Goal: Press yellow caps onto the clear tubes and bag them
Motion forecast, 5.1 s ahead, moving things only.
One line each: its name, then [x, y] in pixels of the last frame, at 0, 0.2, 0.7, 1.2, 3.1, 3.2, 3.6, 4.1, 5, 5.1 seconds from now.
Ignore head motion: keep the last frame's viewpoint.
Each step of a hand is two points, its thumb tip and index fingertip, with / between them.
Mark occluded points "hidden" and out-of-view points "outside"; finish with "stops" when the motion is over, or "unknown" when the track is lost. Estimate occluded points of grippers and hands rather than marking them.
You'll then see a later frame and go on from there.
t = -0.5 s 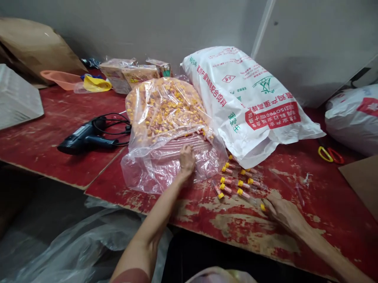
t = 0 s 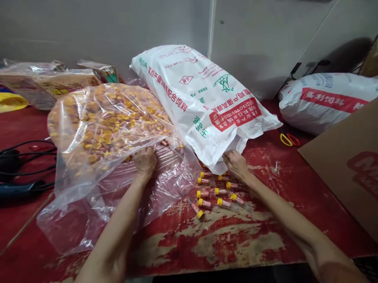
yellow-capped tube with pink insert: hidden hidden [179, 175] [218, 221] [221, 214] stops
yellow-capped tube with pink insert: hidden hidden hidden hidden [172, 194] [178, 199] [207, 211] [210, 223] [237, 259] [231, 257]
left hand: [153, 150]/[154, 150] [155, 153]/[153, 152] [175, 177]/[174, 172] [212, 227]/[214, 218] [171, 194]/[166, 190] [175, 201]/[169, 196] [208, 217]/[201, 208] [209, 232]/[201, 219] [226, 261]/[229, 244] [223, 259]/[227, 243]
right hand: [224, 157]/[223, 157] [209, 153]/[205, 148] [224, 187]/[218, 181] [221, 227]/[214, 221] unknown

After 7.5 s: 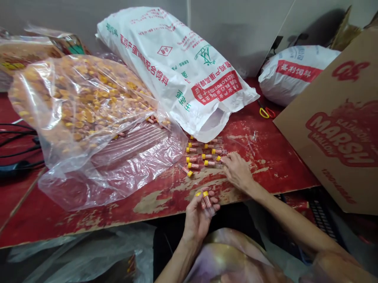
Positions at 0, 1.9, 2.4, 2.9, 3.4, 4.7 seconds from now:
bunch of yellow-capped tubes: [207, 204] [198, 199] [184, 202] [191, 206] [178, 214] [111, 274]
left hand: [206, 193]/[208, 189] [199, 191]/[201, 187] [182, 196]/[183, 189] [190, 199]/[193, 189] [178, 205]/[184, 190] [196, 194]/[196, 193]
right hand: [224, 168]/[220, 164] [218, 175]/[223, 179] [198, 173]/[198, 172] [218, 172]/[222, 174] [196, 196]/[189, 194] unknown

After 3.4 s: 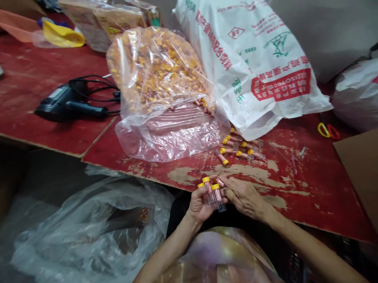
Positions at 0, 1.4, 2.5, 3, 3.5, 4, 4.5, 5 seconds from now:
bunch of yellow-capped tubes: [213, 194] [155, 213] hidden hidden hidden hidden hidden hidden
bunch of yellow-capped tubes: hidden hidden [232, 201] [230, 196] [231, 205] [228, 193] [228, 195] [228, 192]
left hand: [212, 186]/[218, 177] [231, 185]/[229, 184] [241, 184]/[240, 186] [235, 183]/[232, 182] [243, 186]/[239, 186] [230, 180]/[230, 179] [229, 182]/[233, 183] [230, 179]/[232, 178]

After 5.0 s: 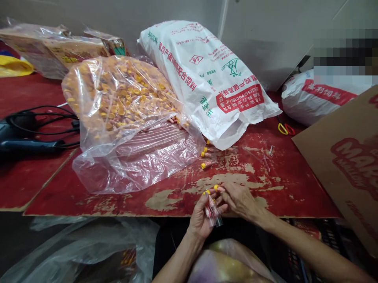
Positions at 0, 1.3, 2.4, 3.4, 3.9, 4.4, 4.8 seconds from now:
bunch of yellow-capped tubes: [212, 208] [204, 210] [117, 274] hidden hidden hidden hidden
left hand: [211, 194]/[213, 192] [199, 199]/[206, 190] [105, 251]/[103, 250] [199, 190]/[199, 188] [206, 189]/[207, 188] [199, 186]/[201, 187] [204, 195]/[202, 188]
right hand: [224, 191]/[222, 192] [215, 189]/[212, 189] [232, 179]/[235, 179] [207, 159]/[208, 155] [216, 172]/[217, 172] [205, 174]/[203, 177] [212, 161]/[216, 164]

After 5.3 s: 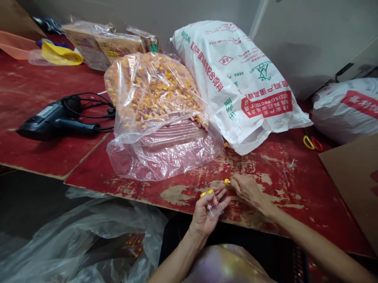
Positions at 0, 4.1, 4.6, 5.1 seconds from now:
left hand: [215, 193]/[216, 189] [193, 123]/[193, 121] [183, 129]/[187, 121] [194, 140]/[196, 142]

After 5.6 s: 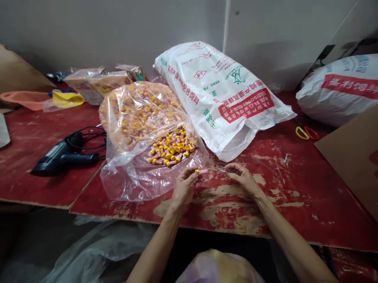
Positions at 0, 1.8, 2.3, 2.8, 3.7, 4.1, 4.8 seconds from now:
yellow-capped tube with pink insert: [201, 171] [216, 177] stops
yellow-capped tube with pink insert: hidden hidden [165, 171] [190, 189] [214, 190] [215, 198] [218, 190]
left hand: [197, 172]/[195, 169] [169, 164]/[173, 164] [167, 171]/[168, 169] [191, 191]/[190, 188] [212, 195]/[209, 191] [211, 200]/[214, 190] [179, 175]/[182, 171]
right hand: [229, 173]/[225, 169] [225, 163]/[223, 160] unknown

